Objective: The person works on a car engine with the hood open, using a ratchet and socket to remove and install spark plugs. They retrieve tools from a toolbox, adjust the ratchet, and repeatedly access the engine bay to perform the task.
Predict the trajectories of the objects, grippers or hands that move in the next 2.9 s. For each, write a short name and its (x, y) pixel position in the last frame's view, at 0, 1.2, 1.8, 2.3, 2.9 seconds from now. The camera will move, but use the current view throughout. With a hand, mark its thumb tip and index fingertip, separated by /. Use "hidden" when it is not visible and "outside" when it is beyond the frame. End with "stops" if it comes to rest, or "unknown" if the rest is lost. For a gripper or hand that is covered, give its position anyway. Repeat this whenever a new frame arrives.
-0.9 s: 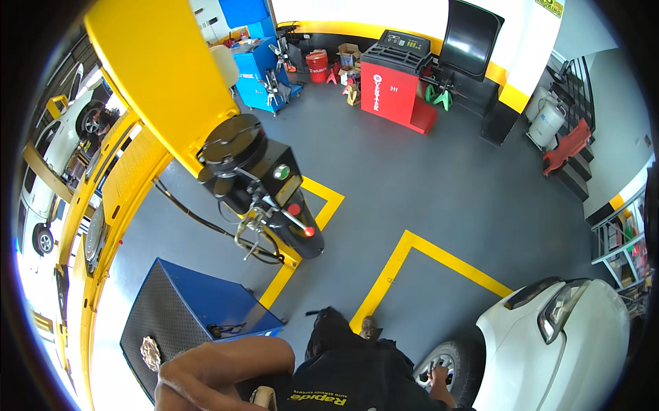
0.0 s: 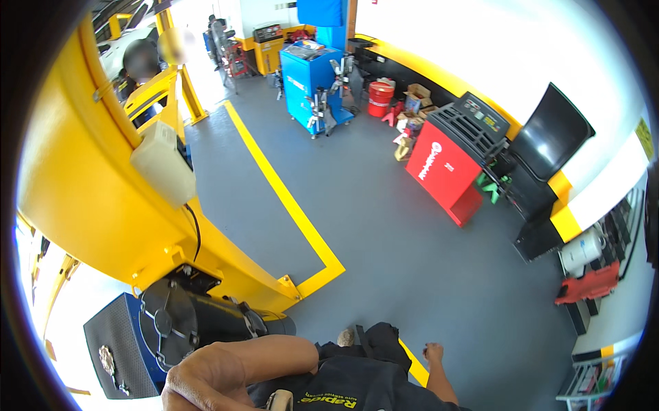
small metal socket: (425, 349) (378, 183) (338, 149) (312, 128) hidden
left hand: outside (297, 36)/(297, 25) (264, 25)/(263, 20) (254, 16)/(254, 13) (223, 24)/(223, 21)
right hand: (425, 345)/(423, 346) (372, 177)/(374, 181) (348, 173)/(349, 175) (309, 125)/(310, 127) (299, 119)/(301, 122)

